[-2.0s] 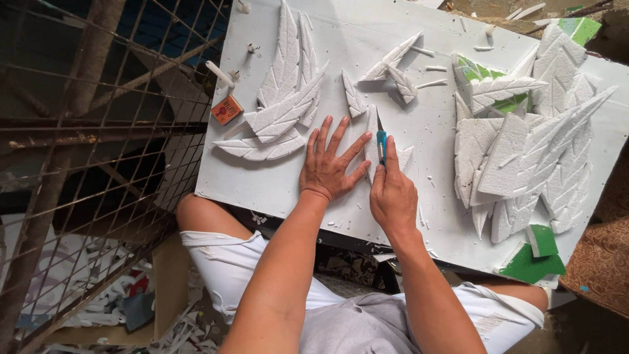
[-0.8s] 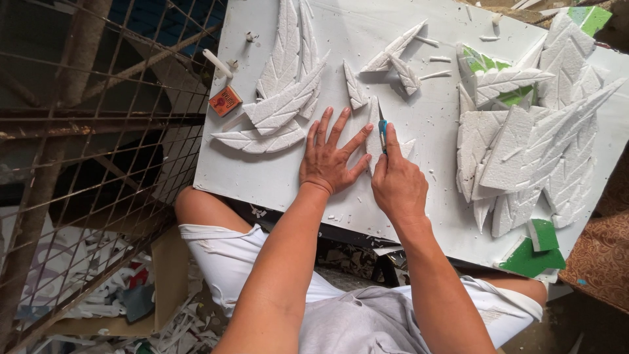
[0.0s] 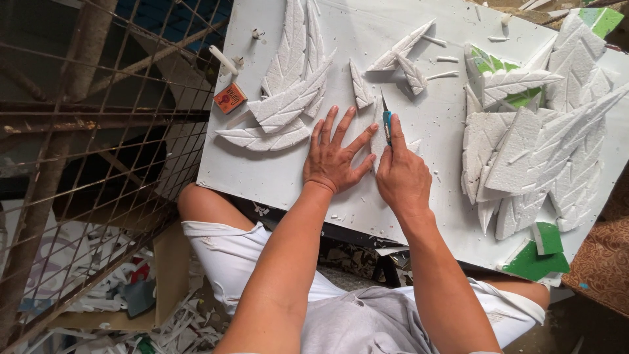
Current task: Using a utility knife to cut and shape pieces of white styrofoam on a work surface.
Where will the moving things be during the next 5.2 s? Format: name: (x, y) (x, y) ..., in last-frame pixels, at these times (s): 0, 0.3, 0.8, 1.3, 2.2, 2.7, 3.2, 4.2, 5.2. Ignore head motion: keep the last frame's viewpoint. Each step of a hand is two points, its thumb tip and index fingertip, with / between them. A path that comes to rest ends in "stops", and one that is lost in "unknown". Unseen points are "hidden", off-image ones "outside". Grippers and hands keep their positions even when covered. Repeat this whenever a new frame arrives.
blue utility knife: (387, 122) (386, 121) (387, 122) (388, 134) (395, 169) (397, 176) (403, 204) (437, 145) (409, 134)
long curved styrofoam piece: (378, 128) (379, 129) (379, 134) (380, 145) (385, 149) (385, 151) (385, 152) (380, 150) (376, 171)
right hand: (391, 152)/(394, 116) (390, 152)/(393, 116) (391, 153)/(391, 119) (395, 164)/(392, 131) (406, 199)/(398, 167) (408, 207)/(402, 175) (417, 238)/(409, 204) (424, 159)/(438, 158) (375, 150)/(392, 146)

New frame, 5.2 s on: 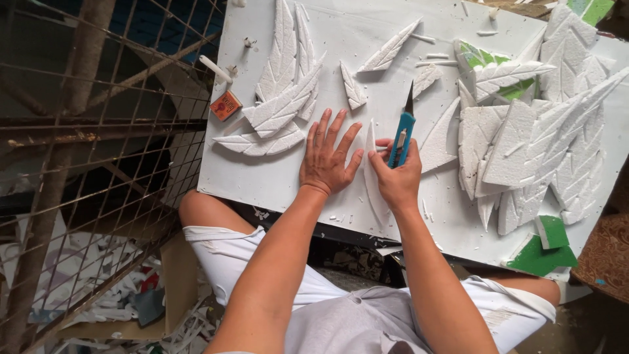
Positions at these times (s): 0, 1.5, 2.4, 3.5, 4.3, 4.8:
blue utility knife: (403, 133) (432, 169) (412, 159) (398, 160) (420, 191) (400, 168)
long curved styrofoam piece: (372, 171) (367, 119) stops
left hand: (361, 150)/(360, 125) (384, 162)/(399, 157) (381, 161)/(381, 135) (381, 159)/(380, 133) (382, 161)/(378, 133) (385, 162)/(379, 131)
right hand: (370, 151)/(387, 146) (406, 178)/(418, 175) (412, 178)/(420, 151) (403, 182)/(403, 153) (423, 215)/(427, 185) (405, 193)/(408, 162)

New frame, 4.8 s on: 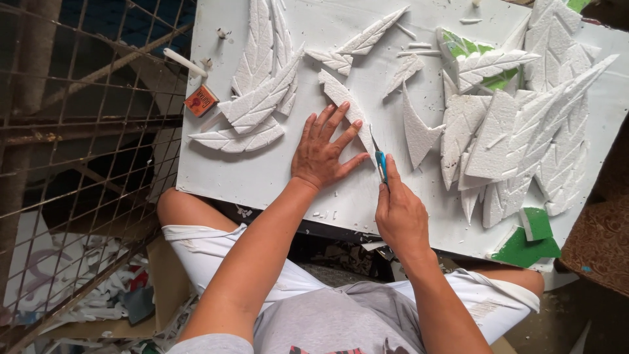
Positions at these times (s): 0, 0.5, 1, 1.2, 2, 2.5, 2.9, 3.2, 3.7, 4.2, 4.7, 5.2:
blue utility knife: (380, 162) (379, 164) (378, 170) (380, 172) (394, 210) (378, 186) (378, 189) (377, 185) (387, 212) (390, 122) (466, 146) (489, 101)
left hand: (367, 156)/(361, 124) (368, 156)/(361, 124) (368, 155)/(360, 124) (368, 156)/(361, 125) (367, 156)/(360, 125) (370, 160)/(360, 124) (370, 162)/(360, 124) (371, 161)/(360, 124) (371, 160)/(360, 123) (358, 154)/(355, 125) (356, 153)/(351, 128) (354, 146)/(351, 126)
right hand: (386, 187)/(388, 156) (384, 190)/(385, 159) (383, 196)/(385, 165) (384, 199)/(385, 167) (396, 241)/(402, 207) (380, 214)/(387, 183) (380, 215)/(386, 185) (381, 213)/(385, 182) (390, 239)/(394, 206) (381, 135)/(382, 127) (441, 159)/(456, 146) (483, 117)/(495, 114)

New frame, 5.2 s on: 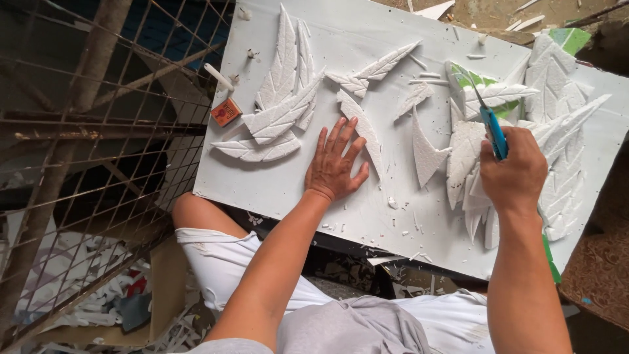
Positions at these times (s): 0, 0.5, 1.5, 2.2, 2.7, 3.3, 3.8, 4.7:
blue utility knife: (492, 128) (399, 145) (403, 129) (369, 167) (364, 166) stops
long curved styrofoam piece: (365, 129) (364, 134) (363, 138) (378, 132) stops
left hand: (365, 162)/(364, 143) (366, 162)/(360, 142) (356, 156)/(355, 134) (349, 147)/(349, 137) (349, 149)/(349, 133) (343, 159)/(336, 137) (347, 146)/(349, 135) (347, 142)/(348, 129)
right hand: (487, 142)/(498, 140) (391, 171)/(390, 155) (400, 149)/(407, 141) (369, 186)/(372, 164) (365, 184)/(367, 162) (364, 183)/(365, 162) (365, 183)/(366, 162) (364, 179)/(365, 157)

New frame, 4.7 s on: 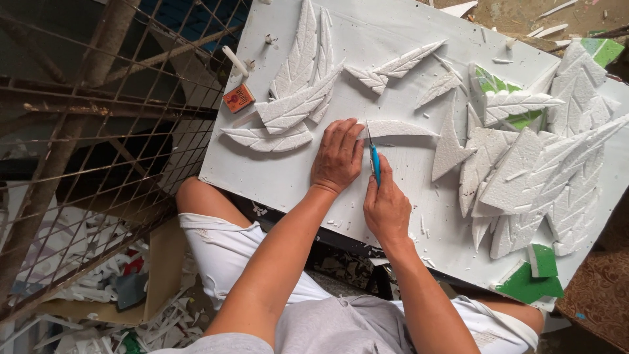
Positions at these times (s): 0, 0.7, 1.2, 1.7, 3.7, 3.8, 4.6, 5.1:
blue utility knife: (375, 160) (382, 158) (373, 159) (372, 154) hidden hidden (442, 121) (419, 157)
long curved styrofoam piece: (393, 129) (393, 127) (391, 128) (390, 128) (393, 150) (393, 150) (388, 125) (370, 121)
left hand: (361, 139)/(363, 126) (357, 140)/(361, 126) (357, 139)/(361, 125) (361, 137)/(361, 128) (382, 180)/(378, 177) (383, 176)/(378, 170) (376, 143)/(368, 130) (363, 128)/(362, 117)

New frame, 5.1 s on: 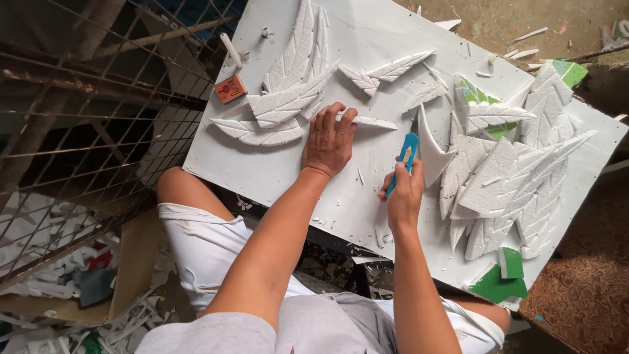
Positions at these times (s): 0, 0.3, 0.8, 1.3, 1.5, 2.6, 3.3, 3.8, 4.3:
blue utility knife: (406, 157) (388, 160) (381, 155) (378, 154) (378, 153) (375, 148) (372, 154) (371, 149) (399, 173)
right hand: (401, 162)/(396, 160) (385, 171)/(389, 157) (379, 167)/(382, 152) (377, 166)/(379, 151) (376, 165)/(379, 151) (372, 160)/(374, 144) (370, 177)/(378, 146) (369, 172)/(378, 140) (395, 183)/(402, 164)

